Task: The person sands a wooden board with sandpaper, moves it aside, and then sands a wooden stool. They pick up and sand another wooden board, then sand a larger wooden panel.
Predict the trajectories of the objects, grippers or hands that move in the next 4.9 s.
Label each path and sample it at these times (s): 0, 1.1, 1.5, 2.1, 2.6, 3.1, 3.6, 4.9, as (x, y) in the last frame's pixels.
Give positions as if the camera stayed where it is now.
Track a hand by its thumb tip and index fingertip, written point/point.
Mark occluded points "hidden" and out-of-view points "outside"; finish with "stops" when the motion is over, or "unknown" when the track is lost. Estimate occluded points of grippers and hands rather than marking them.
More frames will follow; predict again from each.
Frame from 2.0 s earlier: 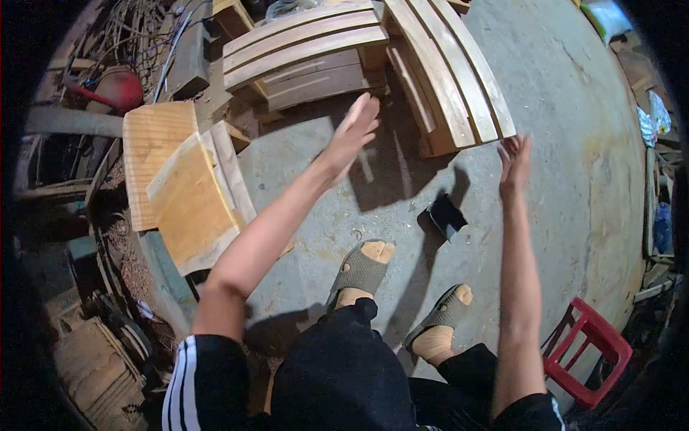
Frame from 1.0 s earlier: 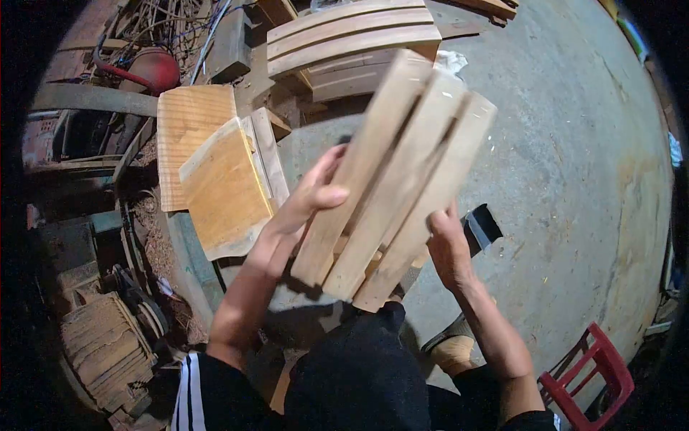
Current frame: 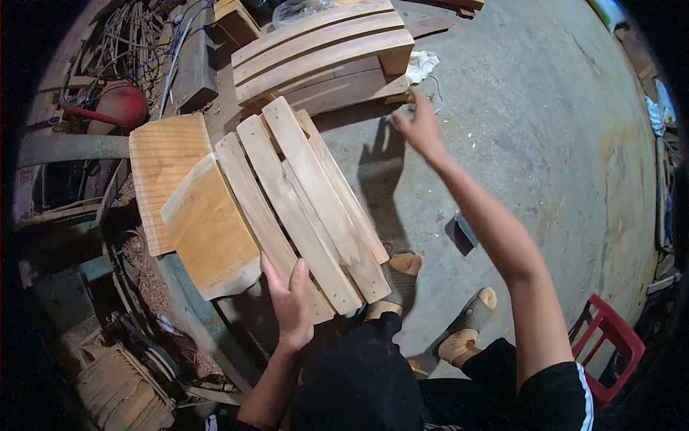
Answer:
slatted wooden stool: (301, 210) (303, 210) (304, 213) (305, 218) (305, 229) (297, 218) stops
slatted wooden stool: (321, 59) (385, 110) (384, 116) (366, 135) (371, 142) stops
dark folded sandpaper: (464, 233) (464, 233) (464, 233) (464, 233) (471, 228) (562, 315) (570, 375) hidden
left hand: (301, 261)/(269, 245) (302, 265)/(269, 243) (301, 265)/(270, 241) (293, 254)/(270, 237) (294, 254)/(265, 230) (458, 312)/(478, 291) (465, 295)/(468, 273) unknown
right hand: (389, 113)/(408, 87) (387, 186)/(428, 184) (495, 114)/(491, 104) (426, 168)/(427, 149) (462, 242)/(476, 227) (564, 326)/(568, 325) (561, 397)/(565, 398) unknown

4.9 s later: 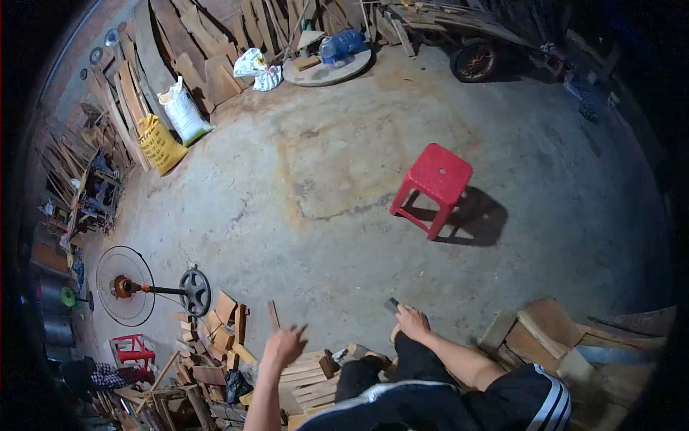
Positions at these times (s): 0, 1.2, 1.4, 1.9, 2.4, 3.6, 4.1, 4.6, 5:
dark folded sandpaper: (393, 306) (431, 227) (430, 221) (494, 297) (505, 375) outside outside outside outside
left hand: (307, 342)/(304, 327) (424, 236)/(427, 227) (431, 225)/(436, 220) (500, 295)/(504, 293) (511, 391)/(515, 390) outside outside outside outside
right hand: (397, 314)/(400, 307) (447, 252)/(454, 238) (435, 238)/(452, 224) (488, 311)/(508, 314) (497, 385)/(504, 389) outside outside outside outside

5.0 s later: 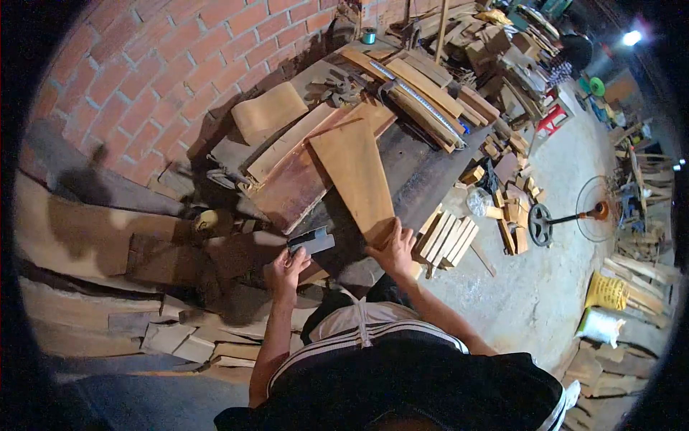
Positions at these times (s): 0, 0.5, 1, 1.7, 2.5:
dark folded sandpaper: (311, 242) (321, 252) (336, 237) (360, 219) (354, 193)
tapered wooden board: (355, 175) (335, 189) (336, 180) (335, 165) (345, 180)
left hand: (301, 249)/(303, 249) (324, 261)/(320, 257) (334, 254)/(328, 238) (335, 207)/(325, 194) (342, 244)/(329, 223)
right hand: (371, 251)/(399, 218) (338, 279)/(334, 247) (343, 254)/(338, 235) (363, 245)/(354, 230) (360, 205)/(343, 195)

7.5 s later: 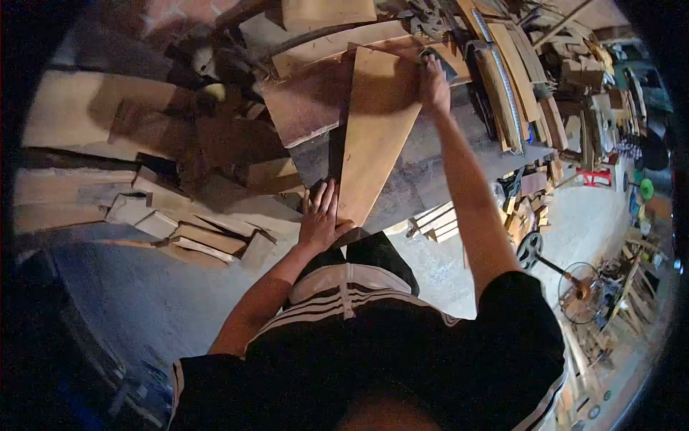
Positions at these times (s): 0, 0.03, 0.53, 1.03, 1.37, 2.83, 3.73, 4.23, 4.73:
dark folded sandpaper: (438, 62) (441, 61) (463, 181) (463, 169) (431, 106) (442, 101) (374, 153) (351, 182) (355, 164)
tapered wooden board: (377, 127) (377, 129) (388, 112) (380, 125) (394, 125) (389, 124) (391, 132) stops
left hand: (354, 226)/(336, 187) (354, 225)/(336, 187) (358, 170)/(343, 157) (343, 173)/(350, 160) (360, 194)/(371, 173) (354, 204)/(327, 159) (349, 209)/(322, 165) (333, 222)/(317, 185) (333, 221)/(313, 192)
right hand: (423, 75)/(426, 61) (427, 70)/(432, 55) (454, 188)/(462, 172) (454, 174)/(461, 159) (422, 121)/(424, 102) (431, 109)/(433, 90) (374, 171)/(365, 151) (359, 199)/(345, 179) (365, 183)/(349, 165)

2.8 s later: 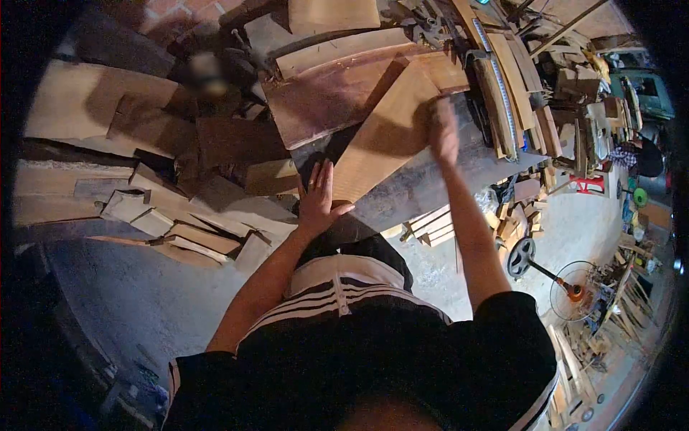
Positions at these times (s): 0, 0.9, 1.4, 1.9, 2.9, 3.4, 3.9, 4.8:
dark folded sandpaper: (441, 109) (374, 157) (350, 185) (354, 168) (406, 101) (527, 115) (377, 133) (411, 61)
tapered wooden board: (390, 129) (392, 137) (391, 140) (388, 139) (392, 132) (401, 134) (380, 120) (372, 122)
left hand: (353, 206)/(328, 162) (348, 212)/(323, 168) (332, 224)/(317, 187) (332, 223)/(313, 193) (351, 206)/(332, 168) (346, 207)/(337, 166) (324, 186)/(332, 186) (324, 192)/(310, 191)
right hand: (430, 116)/(433, 98) (373, 174)/(365, 155) (358, 202)/(345, 182) (364, 186)/(349, 168) (404, 116)/(404, 96) (512, 118)/(521, 105) (371, 153)/(365, 130) (386, 75)/(390, 56)

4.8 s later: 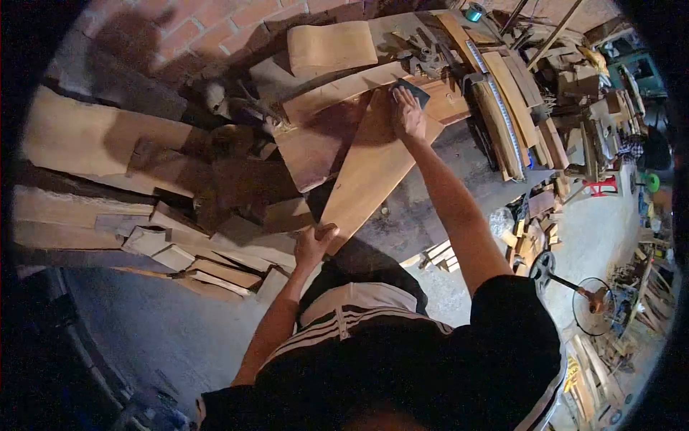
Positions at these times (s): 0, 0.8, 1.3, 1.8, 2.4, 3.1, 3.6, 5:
dark folded sandpaper: (410, 95) (358, 176) (360, 192) (354, 210) (392, 155) (409, 221) (402, 218) (416, 330)
tapered wooden board: (379, 159) (380, 158) (379, 164) (378, 163) (377, 165) (386, 173) (362, 197) (457, 296)
left hand: (337, 231)/(325, 230) (335, 230)/(332, 229) (321, 223)/(318, 238) (320, 220)/(319, 233) (320, 222)/(320, 231) (365, 237)/(371, 237) (336, 261)/(341, 255) (407, 326)/(409, 312)
right hand: (387, 112)/(390, 92) (357, 193)/(349, 175) (368, 208)/(359, 188) (363, 215)/(354, 196) (399, 180)/(388, 167) (394, 233)/(399, 214) (389, 230)/(398, 214) (428, 316)/(419, 305)

